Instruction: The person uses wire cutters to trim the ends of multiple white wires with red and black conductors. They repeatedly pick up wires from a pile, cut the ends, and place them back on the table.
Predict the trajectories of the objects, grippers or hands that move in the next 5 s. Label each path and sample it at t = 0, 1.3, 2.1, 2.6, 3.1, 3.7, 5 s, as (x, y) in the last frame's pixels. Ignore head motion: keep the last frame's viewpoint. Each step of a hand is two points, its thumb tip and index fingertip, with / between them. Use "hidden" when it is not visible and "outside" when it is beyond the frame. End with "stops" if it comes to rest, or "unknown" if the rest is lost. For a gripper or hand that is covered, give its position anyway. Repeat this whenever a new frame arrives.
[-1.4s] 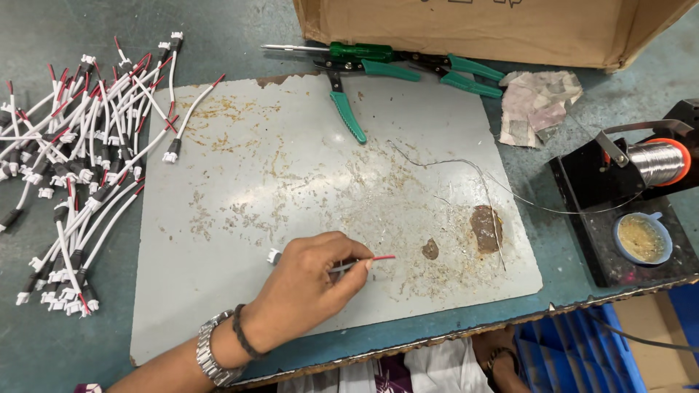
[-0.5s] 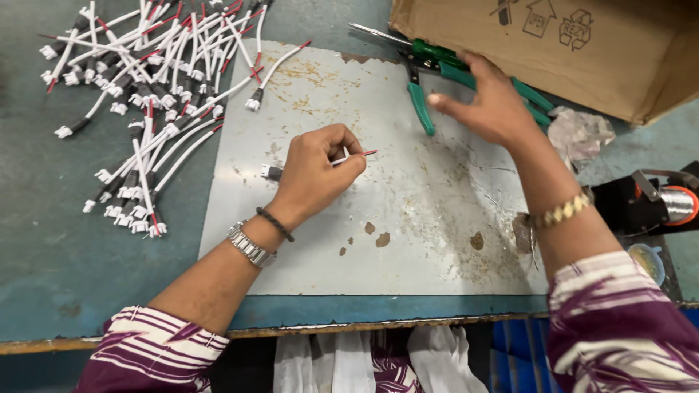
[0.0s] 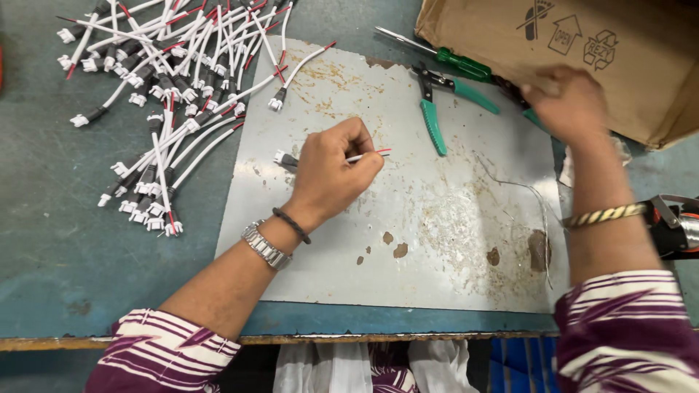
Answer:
green-handled wire cutters: (522, 100) (411, 228) (452, 357) (444, 354) (434, 354) (429, 353) (461, 161)
white wire with connector: (347, 160) (357, 199) (442, 327) (435, 325) (433, 327) (419, 322) (87, 188)
left hand: (374, 154)/(364, 157) (391, 194)/(389, 191) (472, 333)/(470, 326) (464, 330)/(460, 324) (463, 326)/(456, 327) (455, 319)/(454, 322) (116, 175)/(103, 170)
right hand: (505, 81)/(524, 60) (410, 272)/(388, 211) outside/(438, 314) (434, 384)/(429, 308) (428, 381)/(425, 307) (424, 386)/(414, 326) (460, 188)/(441, 156)

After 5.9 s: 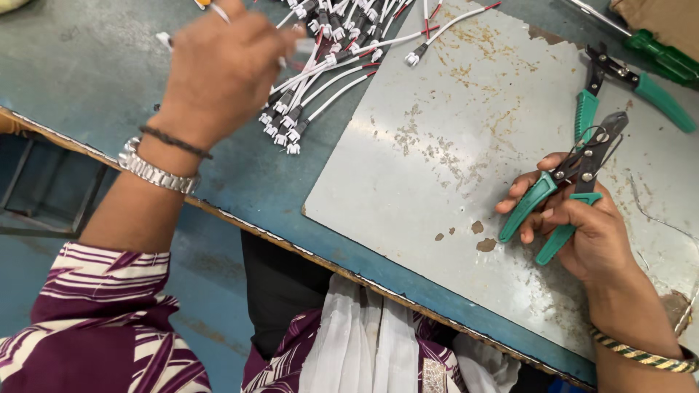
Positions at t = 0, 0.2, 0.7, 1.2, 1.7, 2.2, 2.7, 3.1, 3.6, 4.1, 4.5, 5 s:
green-handled wire cutters: (570, 183) (570, 183) (563, 186) (566, 190) (566, 192) (561, 193) (549, 194) (546, 192) (543, 268) (452, 323) (458, 322) (460, 321)
small bunch of white wires: (313, 96) (313, 96) (313, 96) (319, 83) (253, 121) (291, 157) (276, 171) stops
white wire with connector: (371, 47) (371, 47) (371, 47) (371, 47) (371, 47) (371, 47) (382, 51) outside (426, 229) (459, 288) (464, 296) (463, 297)
left hand: (275, 53)/(292, 42) (288, 34)/(293, 25) (334, 105)/(308, 38) (343, 117)/(331, 85) (244, 155)/(245, 137) (291, 188)/(293, 160) (380, 63)/(379, 51) outside/(365, 1) (443, 237)/(454, 228) (467, 296)/(469, 291) (475, 302)/(472, 298) (476, 298)/(470, 296)
right hand: (555, 216)/(541, 164) (555, 214)/(542, 162) (547, 220)/(533, 168) (552, 221)/(536, 172) (548, 223)/(534, 177) (544, 224)/(532, 177) (532, 227)/(518, 179) (530, 227)/(515, 180) (516, 308)/(499, 244) (443, 367)/(448, 292) (448, 358)/(458, 283) (449, 349)/(451, 292)

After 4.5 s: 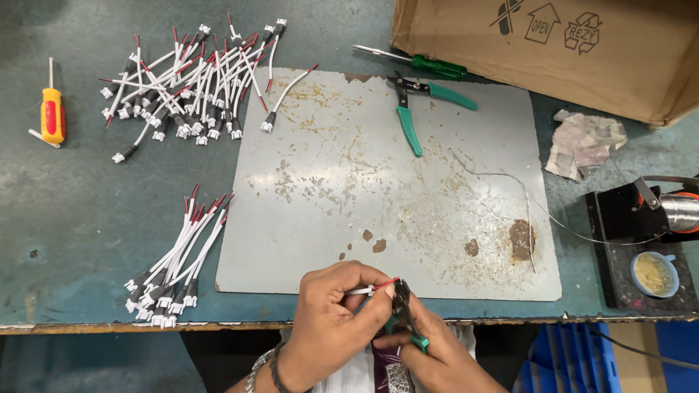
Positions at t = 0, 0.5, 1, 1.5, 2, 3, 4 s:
left hand: (389, 291)/(387, 289) (389, 288)/(386, 288) (384, 287)/(386, 286) (383, 289)/(386, 288) (381, 286)/(390, 289) (383, 289)/(386, 303) (382, 289)/(388, 301)
right hand: (408, 349)/(390, 281) (402, 341)/(384, 292) (403, 340)/(388, 300) (395, 345)/(377, 279) (397, 354)/(377, 305) (403, 354)/(380, 294) (403, 357)/(376, 292)

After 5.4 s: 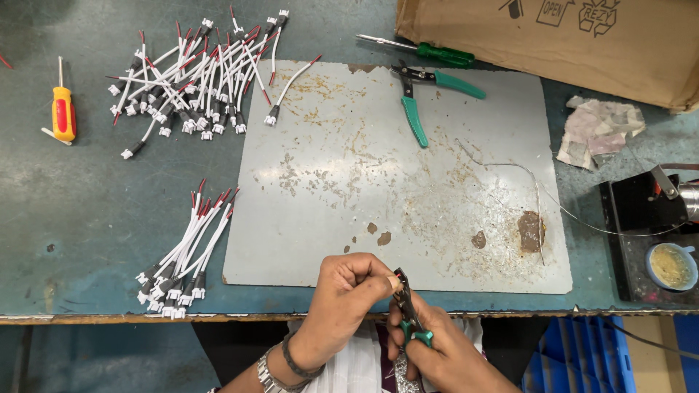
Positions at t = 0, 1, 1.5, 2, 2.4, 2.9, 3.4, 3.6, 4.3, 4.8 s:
green-handled wire cutters: (407, 311) (451, 296) (484, 259) (498, 235) (486, 241) (480, 238) (475, 243) (476, 244) (473, 249) (467, 250)
white wire with connector: (371, 284) (261, 268) hidden hidden hidden (146, 209) stops
large bunch of white wires: (191, 83) (191, 83) (191, 83) (217, 78) (228, 66) (342, 94) (393, 181) stops
left hand: (389, 279)/(395, 289) (280, 261)/(287, 252) (193, 152)/(163, 134) (236, 42)/(182, 6) (243, 83)/(218, 26) (352, 78)/(335, 54) (393, 168)/(372, 122) (335, 177)/(327, 155) (356, 201)/(348, 193) (370, 198)/(353, 177)
right hand: (410, 346)/(388, 316) (444, 328)/(423, 287) (480, 269)/(461, 257) (495, 264)/(483, 223) (479, 269)/(467, 228) (470, 270)/(461, 230) (464, 274)/(457, 230) (462, 273)/(455, 231) (463, 274)/(456, 235) (461, 276)/(450, 236)

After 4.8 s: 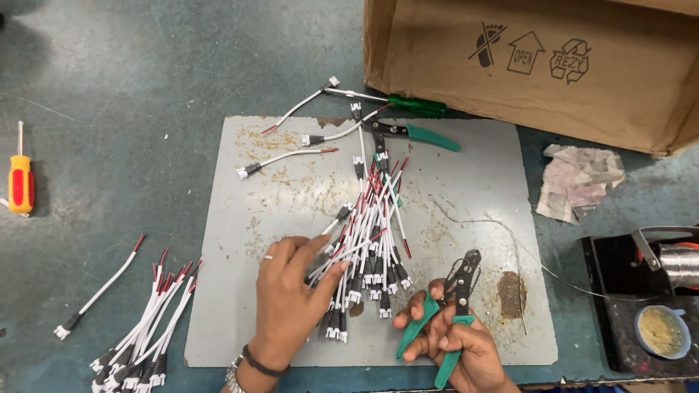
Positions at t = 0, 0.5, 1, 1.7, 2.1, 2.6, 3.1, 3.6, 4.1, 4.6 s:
green-handled wire cutters: (448, 309) (454, 311) (458, 309) (466, 297) (458, 296) (452, 301) (440, 302) (487, 263) (476, 219) (473, 229)
white wire with connector: (347, 252) (338, 239) (320, 239) (297, 240) (285, 228) (166, 278) (129, 299) hidden hidden hidden
left hand: (341, 263)/(323, 240) (356, 236)/(352, 233) (236, 189)/(238, 175) (337, 238)/(328, 236) (270, 211)/(282, 210) (157, 276)/(154, 257) (163, 286)/(127, 266) (299, 253)/(288, 232) (375, 194)/(371, 188) (396, 178)/(390, 178)
right hand: (443, 339)/(430, 292) (445, 343)/(437, 295) (453, 337)/(441, 294) (459, 335)/(451, 293) (458, 333)/(442, 292) (452, 332)/(436, 292) (434, 337)/(420, 300) (469, 283)/(468, 252) (463, 240)/(463, 203) (465, 248)/(462, 211)

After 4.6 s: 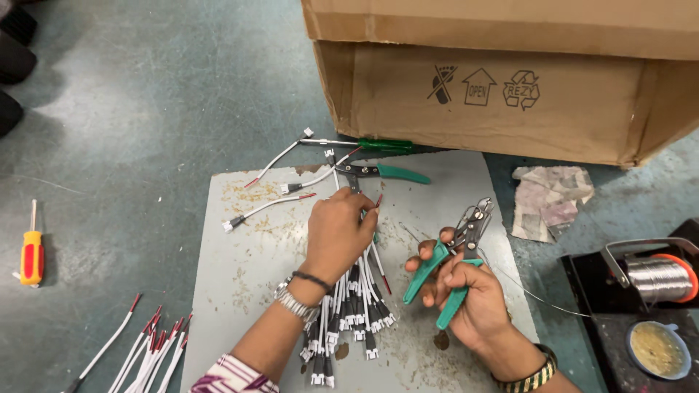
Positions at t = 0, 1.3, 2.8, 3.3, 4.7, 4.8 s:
green-handled wire cutters: (455, 257) (486, 240) (479, 234) (481, 234) (478, 244) (480, 243)
white wire with connector: (355, 224) (336, 253) (352, 241) (329, 314) hidden hidden
left hand: (376, 213)/(371, 213) (381, 270)/(383, 260) (367, 215)/(371, 210) (351, 276)/(358, 277) (337, 300)/(321, 277) (373, 306)/(337, 262)
right hand: (450, 277)/(443, 239) (474, 264)/(473, 222) (469, 254)/(470, 216) (477, 253)/(478, 216) (472, 261)/(470, 223) (480, 259)/(477, 221)

